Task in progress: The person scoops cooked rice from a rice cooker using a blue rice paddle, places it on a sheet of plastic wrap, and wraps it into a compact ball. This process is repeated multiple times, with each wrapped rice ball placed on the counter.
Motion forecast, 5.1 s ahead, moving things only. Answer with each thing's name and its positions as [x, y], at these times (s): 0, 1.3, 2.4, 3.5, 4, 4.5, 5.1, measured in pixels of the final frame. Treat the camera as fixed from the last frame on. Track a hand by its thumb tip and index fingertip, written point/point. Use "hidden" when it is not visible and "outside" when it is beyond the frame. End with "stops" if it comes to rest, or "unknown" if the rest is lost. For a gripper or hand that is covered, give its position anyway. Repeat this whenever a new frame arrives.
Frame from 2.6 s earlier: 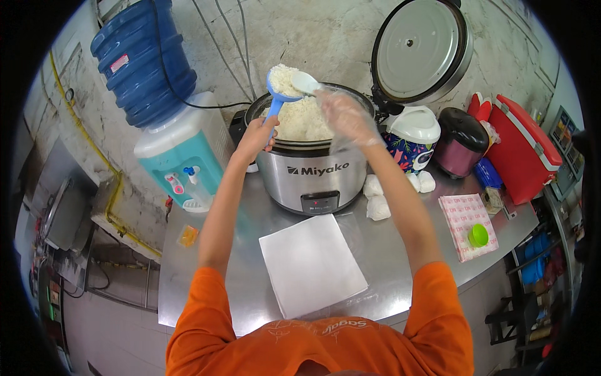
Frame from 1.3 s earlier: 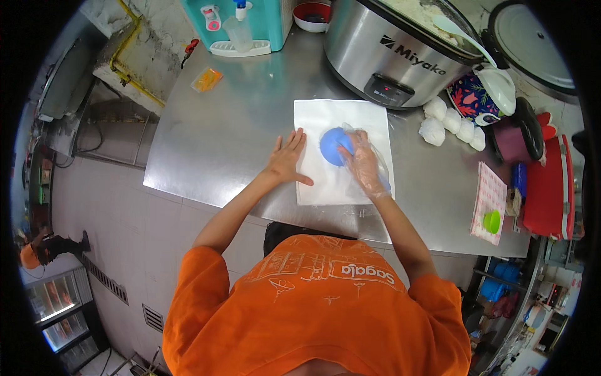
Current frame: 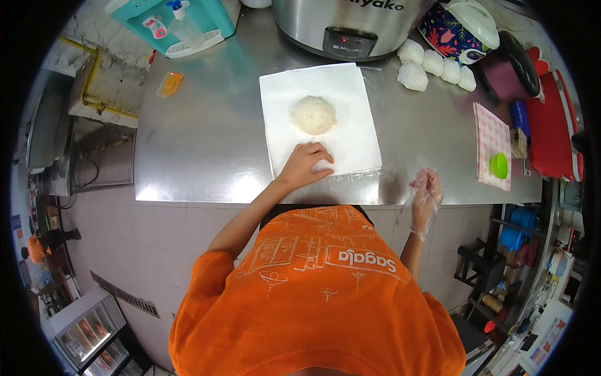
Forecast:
left hand: [329, 175]/[328, 164] [343, 174]/[345, 165] [342, 172]/[345, 164] [343, 168]/[341, 167] [342, 159]/[341, 156] stops
right hand: [422, 174]/[420, 172] [410, 187]/[409, 182] [408, 186]/[407, 182] [402, 182]/[402, 179] [363, 158]/[364, 146] [364, 148]/[365, 146] [363, 149]/[366, 145]

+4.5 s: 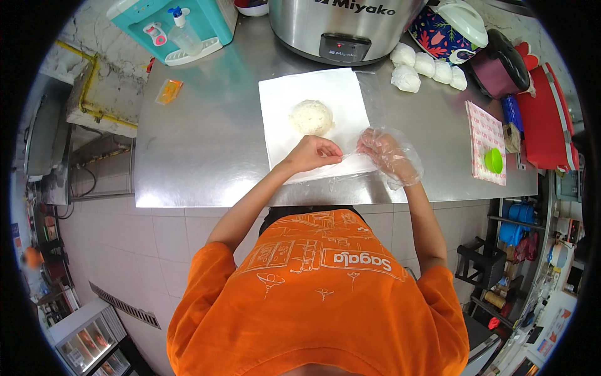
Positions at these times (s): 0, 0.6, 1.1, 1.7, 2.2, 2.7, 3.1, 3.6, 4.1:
white wrapping sheet: [314, 119] [313, 119] [314, 115] [313, 118] [314, 117] [313, 118] [313, 117] [322, 119] [333, 128]
left hand: [340, 161]/[340, 157] [339, 159]/[339, 156] [317, 154]/[318, 146] [301, 162]/[303, 161] [299, 163]/[302, 161] [316, 162]/[318, 154] [329, 159]/[323, 158] [256, 46]/[258, 42] outside
right hand: [362, 149]/[362, 147] [361, 150]/[363, 147] [356, 145]/[356, 137] [356, 149]/[357, 142] [356, 147]/[356, 142] [357, 150]/[357, 143] [341, 161]/[341, 149] [349, 164]/[347, 155] [352, 171]/[355, 163]

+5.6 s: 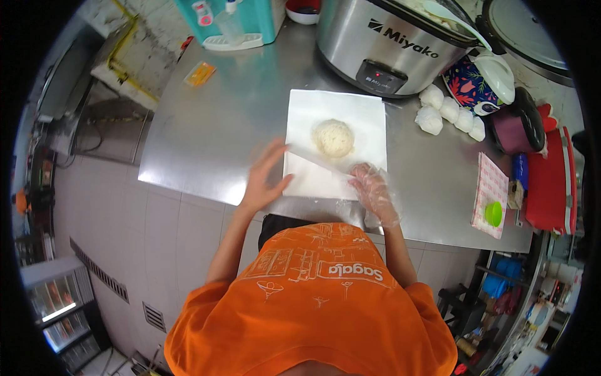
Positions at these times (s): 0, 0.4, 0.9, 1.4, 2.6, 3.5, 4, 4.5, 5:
white wrapping sheet: [336, 134] [336, 132] [335, 133] [336, 134] [335, 150] [332, 150] [332, 150] [332, 150] [328, 146]
mound of cooked rice: [333, 138] [333, 138] [333, 138] [333, 138] [332, 143] [333, 151] [332, 149] [332, 149] [328, 146]
left hand: [285, 173]/[286, 162] [320, 168]/[325, 159] [321, 169]/[314, 160] [328, 172]/[325, 169] [307, 117]/[297, 123] [315, 142]/[315, 141] [312, 140]/[311, 133] [308, 153]/[312, 146] [313, 158]/[317, 127]
right hand: [351, 182]/[352, 175] [350, 178]/[353, 167] [350, 176]/[352, 169] [353, 177]/[355, 169] [352, 193]/[353, 187] [349, 137]/[347, 132] [351, 147]/[349, 141] [348, 167]/[351, 155] [341, 145]/[341, 144]

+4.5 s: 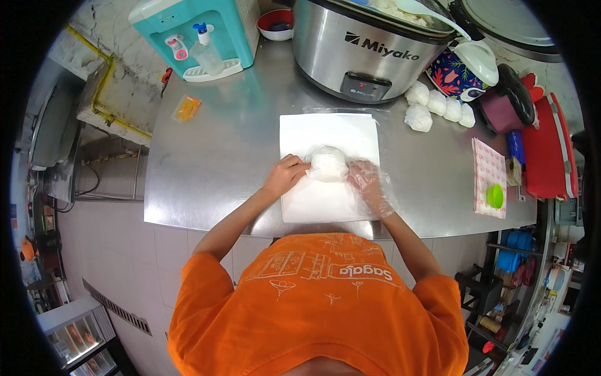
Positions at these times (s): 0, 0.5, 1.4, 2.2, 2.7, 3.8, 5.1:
blue rice scoop: outside outside outside outside [424, 8] [377, 22] [359, 12]
white wrapping sheet: [328, 164] [324, 160] [433, 126] [439, 126] stops
mound of cooked rice: hidden hidden hidden hidden hidden [375, 26] [355, 16]
left hand: [305, 173]/[308, 166] [311, 175]/[310, 144] [410, 135]/[418, 116] [267, 13]/[266, 4] outside outside outside
right hand: [346, 180]/[347, 167] [336, 157]/[335, 155] [437, 123]/[447, 123] outside [446, 14]/[454, 9] [407, 38]/[404, 31] [389, 20]/[386, 17]

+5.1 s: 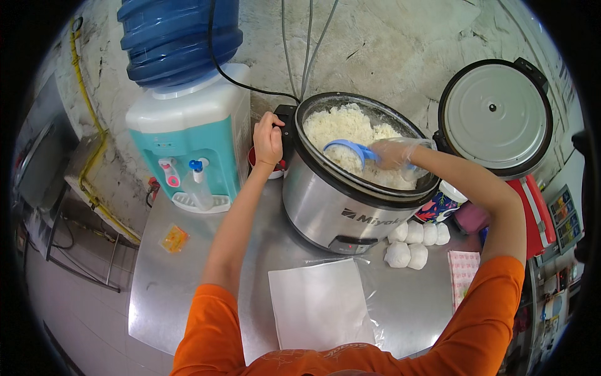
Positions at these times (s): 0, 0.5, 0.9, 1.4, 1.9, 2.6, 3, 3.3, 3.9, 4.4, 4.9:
blue rice scoop: [348, 154] [367, 161] [401, 92] [369, 83] [357, 91] [360, 94] [359, 100] [361, 88] [332, 290] [312, 304] [321, 306]
white rice paddle: [393, 150] [393, 150] [395, 141] [396, 129] [390, 91] [400, 103] [395, 92] hidden hidden hidden hidden
mound of cooked rice: [344, 159] [363, 162] [410, 80] [389, 73] [382, 91] [385, 88] [386, 100] [386, 81] hidden hidden hidden
left hand: [278, 128]/[278, 125] [277, 126]/[279, 123] [381, 116]/[375, 127] [366, 106]/[359, 123] [359, 118]/[342, 133] [365, 118]/[356, 135] [359, 122]/[348, 136] [363, 124]/[362, 139] [294, 333]/[276, 296] [288, 329]/[272, 291] [303, 342]/[277, 302]
right hand: [376, 163]/[373, 158] [396, 183]/[391, 179] [391, 99]/[380, 108] [413, 145]/[407, 135] [402, 124]/[394, 105] [411, 132]/[407, 114] [405, 120]/[398, 105] [409, 137]/[413, 130] [340, 302]/[338, 294] [322, 314]/[321, 295] [331, 316]/[331, 298]

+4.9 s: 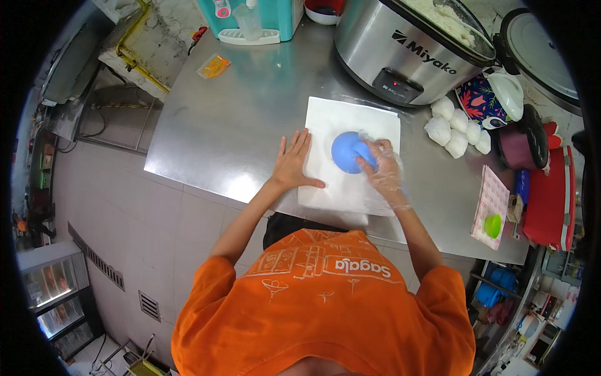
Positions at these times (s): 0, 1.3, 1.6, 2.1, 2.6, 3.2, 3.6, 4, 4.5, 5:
left hand: [322, 188]/[307, 135] [339, 212]/[339, 202] [338, 211]/[340, 203] [356, 213]/[359, 204] [361, 212]/[365, 205] [361, 209]/[361, 205] [361, 211]/[361, 208] [363, 197]/[362, 197] stops
right hand: [358, 160]/[364, 140] [410, 179]/[409, 173] [410, 198]/[410, 192] [415, 208]/[414, 203] [418, 217]/[416, 212] [396, 207]/[397, 198] [399, 207]/[400, 200] [383, 199]/[387, 194] stops

